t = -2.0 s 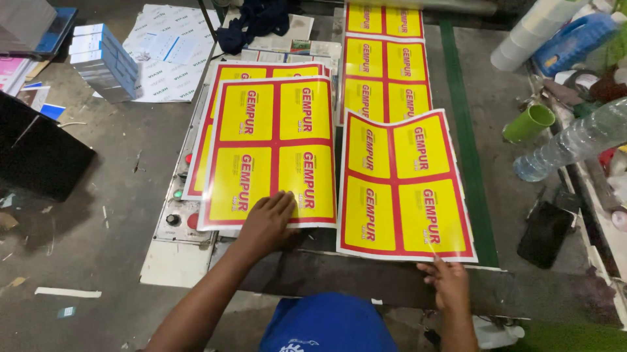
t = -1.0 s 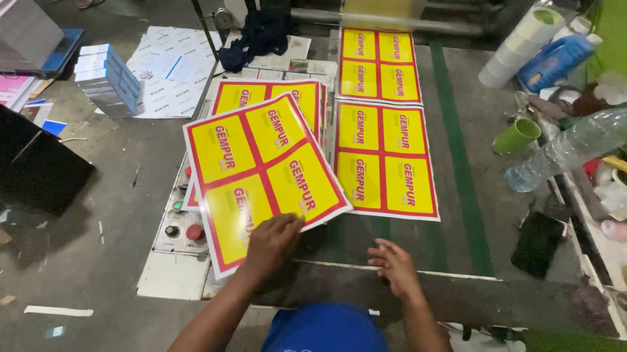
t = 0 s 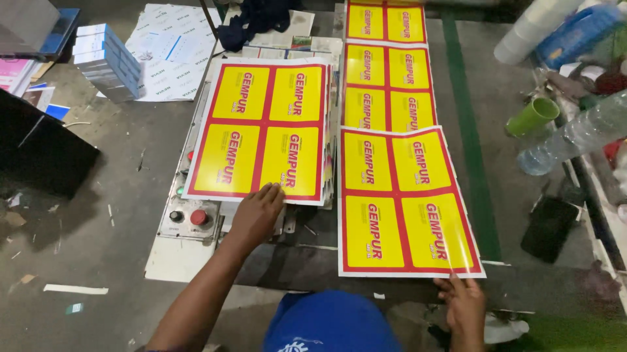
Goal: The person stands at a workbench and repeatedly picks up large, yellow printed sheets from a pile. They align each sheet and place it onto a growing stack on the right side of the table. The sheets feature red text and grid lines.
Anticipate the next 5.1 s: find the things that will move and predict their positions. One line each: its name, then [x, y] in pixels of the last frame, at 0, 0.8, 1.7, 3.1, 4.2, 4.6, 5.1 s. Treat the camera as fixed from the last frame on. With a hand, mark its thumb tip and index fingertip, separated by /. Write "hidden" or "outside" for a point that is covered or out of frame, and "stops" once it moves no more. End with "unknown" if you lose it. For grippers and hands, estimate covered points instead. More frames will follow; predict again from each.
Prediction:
yellow printed sheet: [398, 195] [388, 163] [379, 4] stops
yellow printed sheet: [265, 124] [262, 127] [316, 161] [369, 72] stops
yellow printed sheet: hidden hidden [238, 126] [257, 124] [293, 139] [363, 163] [390, 184]
yellow printed sheet: hidden hidden hidden [283, 168] [283, 168] [283, 168] [261, 122]
left hand: [276, 209]/[279, 192] [268, 193]/[268, 190] [325, 231]/[325, 217] [245, 169]/[242, 165] [326, 212]/[325, 201] [331, 219]/[329, 209] [283, 207]/[283, 197]
right hand: [453, 272]/[451, 268] [434, 232]/[429, 231] [379, 230]/[376, 225] [433, 236]/[430, 235] [363, 206]/[358, 200] [405, 235]/[404, 230] [426, 251]/[427, 246]

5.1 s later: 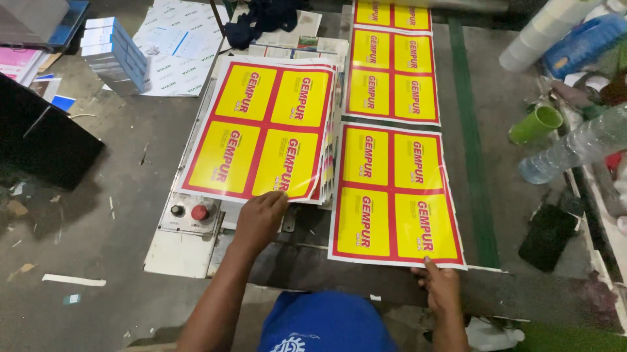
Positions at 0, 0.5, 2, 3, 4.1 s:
yellow printed sheet: [392, 190] [387, 160] [381, 35] stops
yellow printed sheet: [265, 125] [261, 130] [358, 175] [387, 33] [387, 33]
yellow printed sheet: hidden hidden [262, 124] [261, 128] [395, 188]
left hand: [284, 210]/[285, 200] [283, 196]/[279, 189] [287, 206]/[281, 189] [273, 199]/[272, 190] [283, 209]/[283, 193]
right hand: [426, 258]/[428, 252] [421, 219]/[417, 218] [419, 242]/[418, 236] [420, 216]/[417, 214] [449, 270]/[448, 266]

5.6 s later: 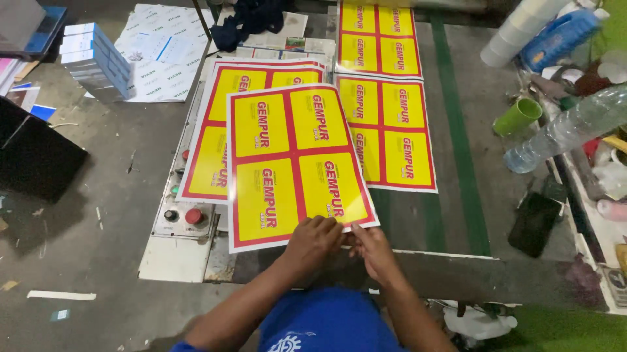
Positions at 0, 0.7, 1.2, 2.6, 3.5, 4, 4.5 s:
yellow printed sheet: [294, 154] [378, 188] [385, 193] [371, 64] stops
yellow printed sheet: [218, 132] [218, 132] [260, 130] [336, 169] [382, 187] [372, 141] [372, 141]
yellow printed sheet: hidden hidden hidden [247, 132] [268, 133] [269, 140] [306, 163]
left hand: [337, 243]/[335, 231] [278, 212]/[273, 195] [273, 196]/[270, 193] [311, 221]/[309, 209] [276, 196]/[273, 190] [284, 208]/[282, 199] [342, 244]/[338, 231]
right hand: [356, 226]/[349, 225] [445, 266]/[444, 263] [438, 271]/[435, 267] [400, 241]/[399, 237] [427, 259]/[426, 253] [412, 244]/[411, 238] [372, 230]/[369, 226]

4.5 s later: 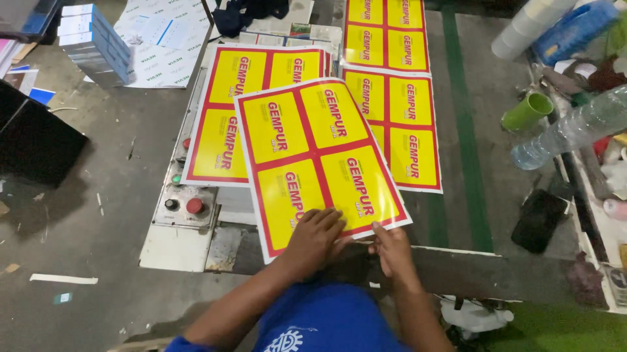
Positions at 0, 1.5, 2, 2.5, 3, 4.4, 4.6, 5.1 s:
yellow printed sheet: [315, 154] [391, 179] [376, 21] stops
yellow printed sheet: [227, 112] [268, 113] [271, 115] [306, 153] [371, 175] [389, 131] stops
yellow printed sheet: hidden hidden [274, 52] [274, 52] [274, 52] [285, 131] [293, 140] [334, 163]
left hand: [346, 238]/[342, 224] [272, 193]/[274, 187] [282, 189]/[282, 182] [349, 242]/[346, 229] [292, 197]/[280, 174] [315, 209]/[313, 203] [328, 225]/[327, 218] [288, 201]/[288, 191]
right hand: [375, 224]/[373, 220] [425, 243]/[427, 238] [426, 227]/[421, 223] [367, 227]/[363, 223] [426, 256]/[423, 252] [383, 234]/[381, 226] [356, 224]/[349, 217] [405, 244]/[403, 237]

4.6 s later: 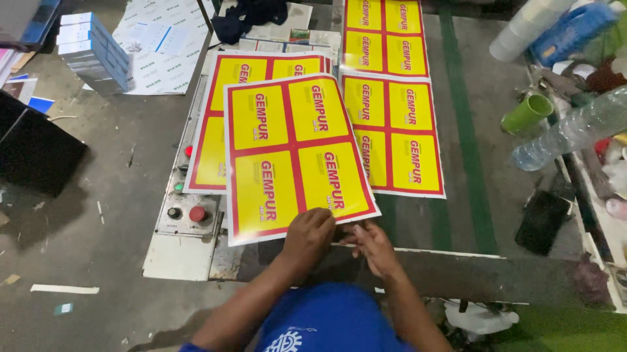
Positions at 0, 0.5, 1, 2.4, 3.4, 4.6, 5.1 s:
yellow printed sheet: [294, 147] [326, 169] [399, 197] [411, 4] stops
yellow printed sheet: [216, 122] [216, 122] [216, 122] [320, 154] [407, 184] [394, 92] [394, 92]
yellow printed sheet: hidden hidden hidden [224, 123] [267, 119] [291, 128] [322, 146]
left hand: [331, 230]/[330, 223] [291, 207]/[291, 197] [280, 202]/[278, 187] [340, 237]/[337, 227] [282, 206]/[283, 194] [325, 215]/[327, 202] [337, 237]/[339, 222]
right hand: [359, 229]/[351, 221] [407, 247]/[406, 240] [459, 285]/[459, 281] [350, 230]/[343, 222] [456, 264]/[454, 259] [374, 230]/[370, 219] [393, 222]/[389, 217]

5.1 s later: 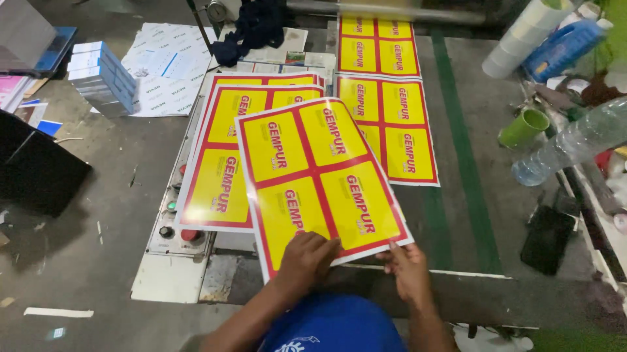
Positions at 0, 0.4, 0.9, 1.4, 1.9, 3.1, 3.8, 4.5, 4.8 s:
yellow printed sheet: [315, 171] [381, 201] [389, 205] [387, 175] [390, 85] stops
yellow printed sheet: [225, 149] [270, 149] [273, 147] [269, 149] [288, 160] [400, 208] [388, 129] stops
yellow printed sheet: [265, 80] [265, 80] [265, 80] [265, 80] [265, 80] [270, 138] [265, 139] [305, 178] [349, 188]
left hand: [334, 260]/[337, 245] [298, 244]/[292, 214] [283, 225]/[283, 214] [282, 227]/[283, 214] [326, 242]/[327, 230] [282, 226]/[285, 214] [263, 192]/[259, 188] [358, 265]/[356, 250] [302, 223]/[300, 212]
right hand: [392, 244]/[388, 239] [452, 282]/[449, 278] [449, 288]/[447, 282] [436, 237]/[434, 236] [365, 251]/[360, 239] [452, 292]/[450, 286] [434, 262]/[432, 256] [371, 247]/[364, 243] [417, 264]/[412, 259]

